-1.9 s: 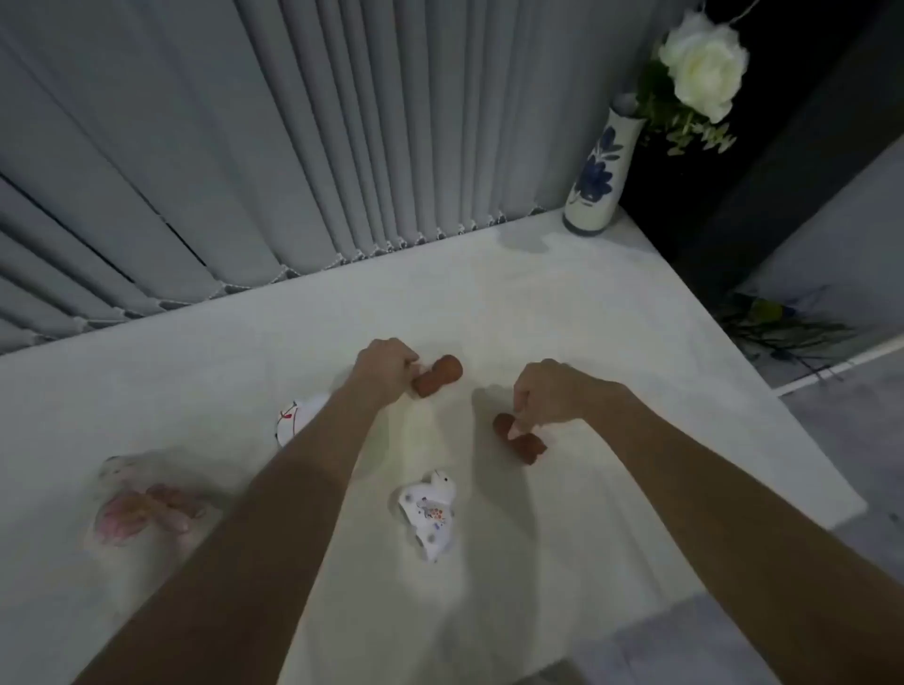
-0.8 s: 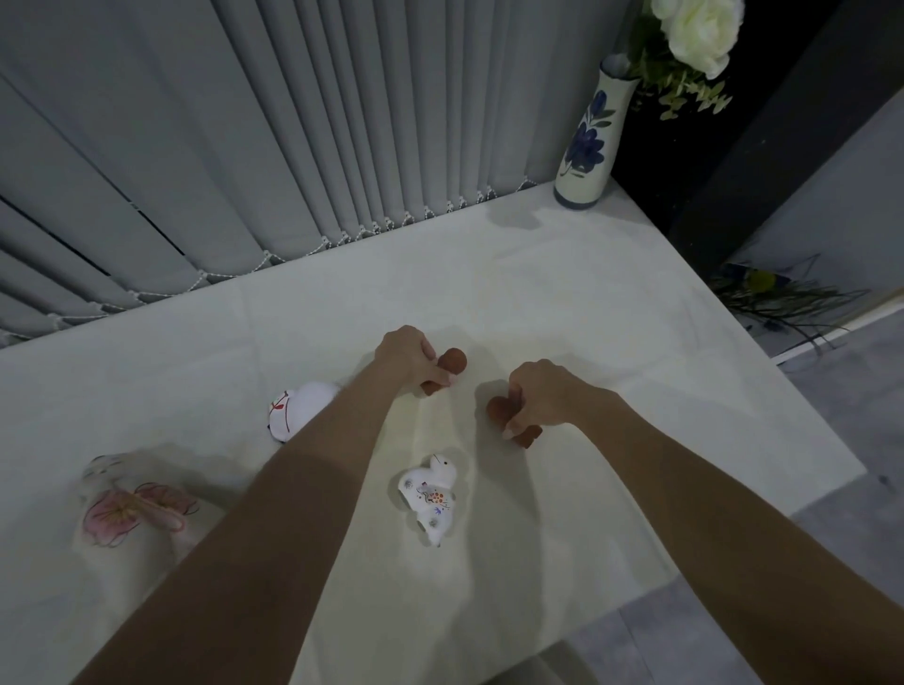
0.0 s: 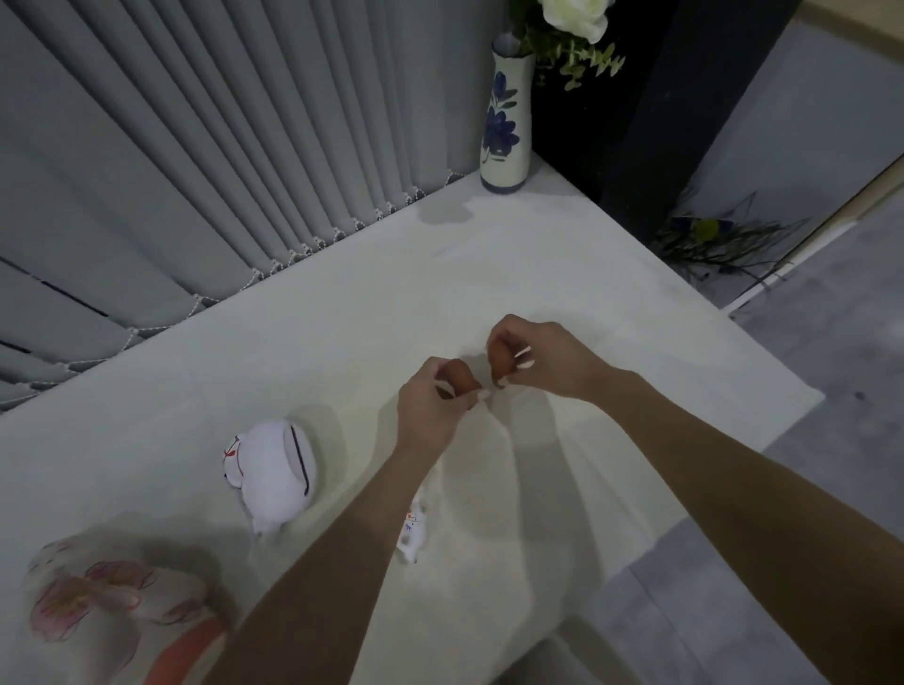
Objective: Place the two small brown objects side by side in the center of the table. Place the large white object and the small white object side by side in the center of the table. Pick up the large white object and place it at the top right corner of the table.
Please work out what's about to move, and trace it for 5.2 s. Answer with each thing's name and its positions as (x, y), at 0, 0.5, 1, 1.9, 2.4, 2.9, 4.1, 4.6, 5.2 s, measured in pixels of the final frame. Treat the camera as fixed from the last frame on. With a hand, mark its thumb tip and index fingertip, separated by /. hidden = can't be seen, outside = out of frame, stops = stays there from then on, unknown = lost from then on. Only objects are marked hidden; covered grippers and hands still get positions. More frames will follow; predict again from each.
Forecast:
small white spotted animal figurine: (411, 528) (411, 528) (411, 528) (411, 528) (391, 530) (401, 441) (412, 427) (421, 413) (421, 413)
white animal figurine with purple cord: (271, 473) (271, 473) (271, 473) (271, 473) (280, 460) (302, 446) (353, 464) (344, 467) (344, 467)
left hand: (485, 397)/(466, 384) (477, 399)/(480, 392) (484, 411)/(458, 363) (259, 446)/(197, 469) (300, 432)/(280, 461) (333, 463)/(285, 448) (345, 504)/(328, 431) (186, 501)/(99, 465) (89, 597)/(115, 627)
right hand: (510, 380)/(497, 355) (520, 375)/(502, 360) (507, 398)/(485, 344) (378, 488)/(378, 428) (376, 545)/(379, 491) (416, 457)/(397, 422) (432, 414)/(399, 403) (259, 423)/(224, 356) (88, 585)/(130, 590)

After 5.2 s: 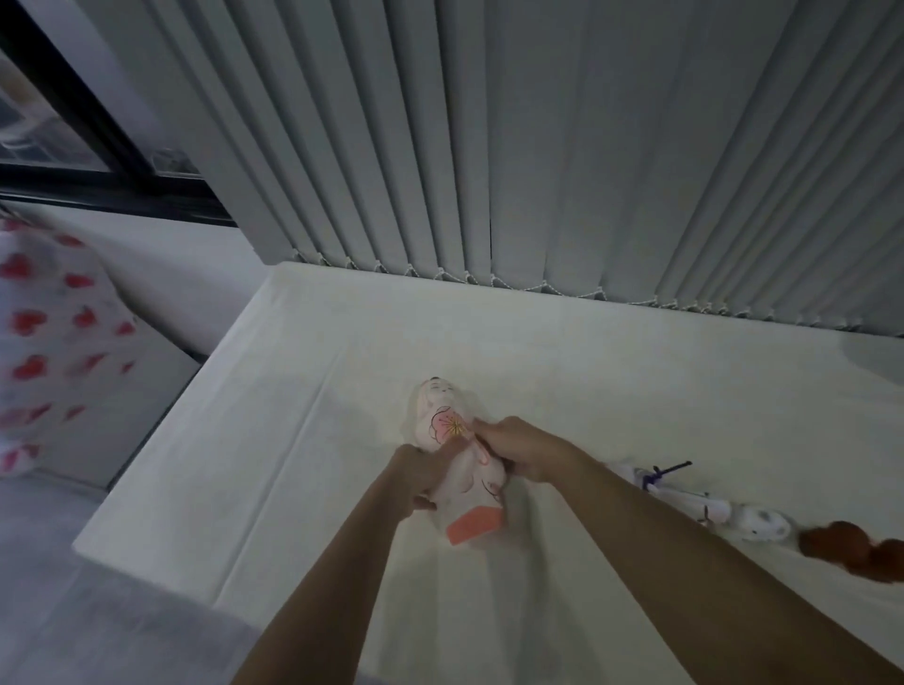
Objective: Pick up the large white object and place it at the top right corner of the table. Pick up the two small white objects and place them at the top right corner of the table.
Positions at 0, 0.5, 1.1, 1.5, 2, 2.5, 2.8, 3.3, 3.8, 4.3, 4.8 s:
small white spotted animal figurine: (760, 524) (760, 524) (760, 524) (760, 524) (760, 524) (760, 524) (760, 524) (760, 524) (760, 524) (760, 524) (746, 500)
large white doll with pink flowers: (456, 459) (513, 407) (553, 436) (547, 432) (571, 376) (893, 287) outside outside outside stops
left hand: (469, 433)/(450, 459) (527, 443)/(518, 399) (558, 500)/(538, 420) (550, 498)/(528, 423) (569, 449)/(541, 374) (870, 363)/(845, 283) outside outside outside/(888, 295) (711, 557)/(726, 463) (651, 511)/(682, 467)
right hand: (462, 424)/(466, 445) (505, 420)/(524, 394) (546, 487)/(570, 420) (542, 485)/(567, 425) (573, 432)/(589, 387) (882, 341)/(898, 299) outside outside outside (776, 537)/(756, 458) (767, 495)/(743, 468)

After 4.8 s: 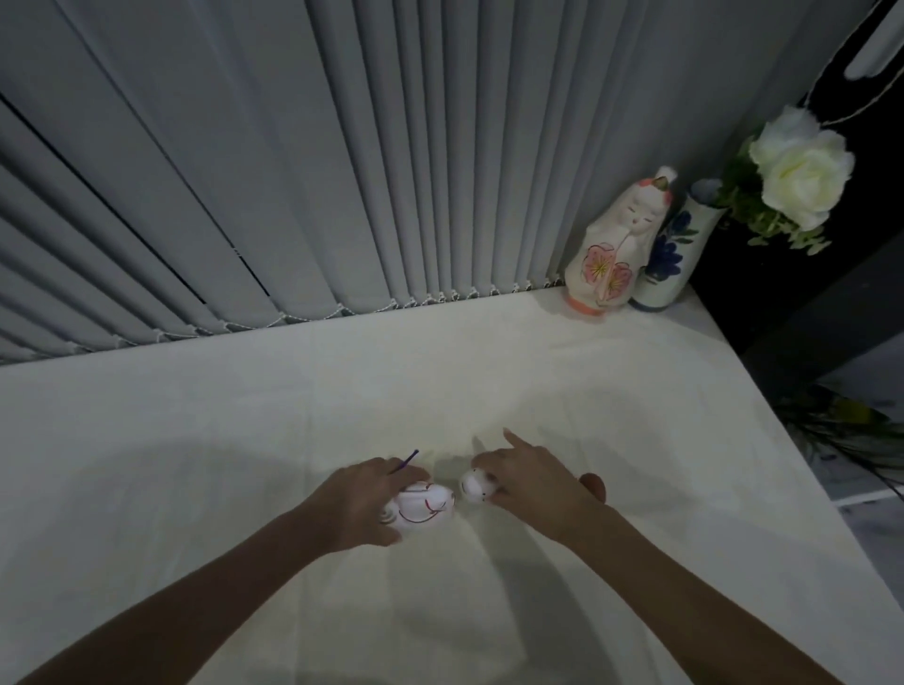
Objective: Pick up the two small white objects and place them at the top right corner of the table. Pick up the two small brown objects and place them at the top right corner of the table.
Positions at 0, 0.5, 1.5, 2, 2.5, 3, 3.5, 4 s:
small brown figurine: (552, 494) (552, 494) (552, 494) (552, 494) (551, 494) (663, 340) (663, 324) (659, 322)
small brown figurine: (592, 489) (592, 489) (592, 489) (592, 489) (589, 490) (699, 346) (685, 333) (684, 335)
small white spotted animal figurine: (477, 486) (573, 339) (576, 331) stops
white animal figurine with purple cord: (414, 504) (515, 327) (527, 306) (519, 303) stops
left hand: (399, 534)/(426, 473) (494, 336)/(522, 308) (511, 315)/(543, 266) (526, 490)/(544, 420) (559, 509)/(556, 488) (659, 352)/(671, 334) (662, 340)/(661, 317) (656, 341)/(661, 313)
right hand: (489, 476)/(473, 454) (578, 341)/(574, 325) (574, 341)/(578, 297) (611, 498)/(598, 433) (582, 510)/(579, 474) (686, 364)/(697, 327) (675, 354)/(680, 324) (675, 356)/(682, 320)

